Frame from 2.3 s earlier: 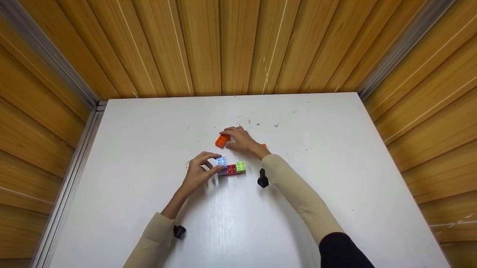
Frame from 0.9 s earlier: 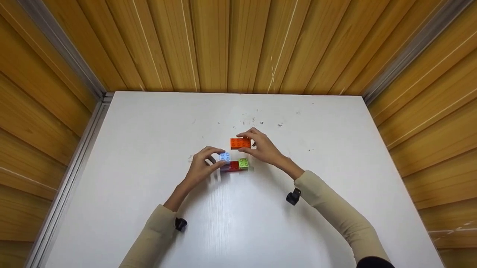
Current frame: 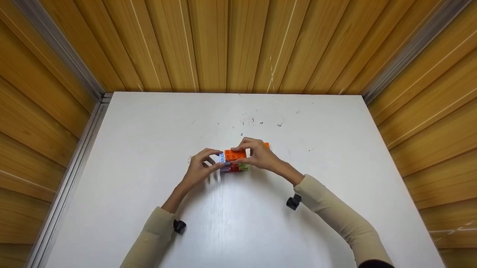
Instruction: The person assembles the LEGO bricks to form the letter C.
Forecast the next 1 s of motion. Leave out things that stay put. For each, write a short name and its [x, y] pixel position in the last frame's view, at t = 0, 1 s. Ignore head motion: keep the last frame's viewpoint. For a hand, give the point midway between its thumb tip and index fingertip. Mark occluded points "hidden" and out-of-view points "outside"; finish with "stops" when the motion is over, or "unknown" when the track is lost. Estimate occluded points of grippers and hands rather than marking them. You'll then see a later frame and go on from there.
right hand: [237, 159] [252, 143]

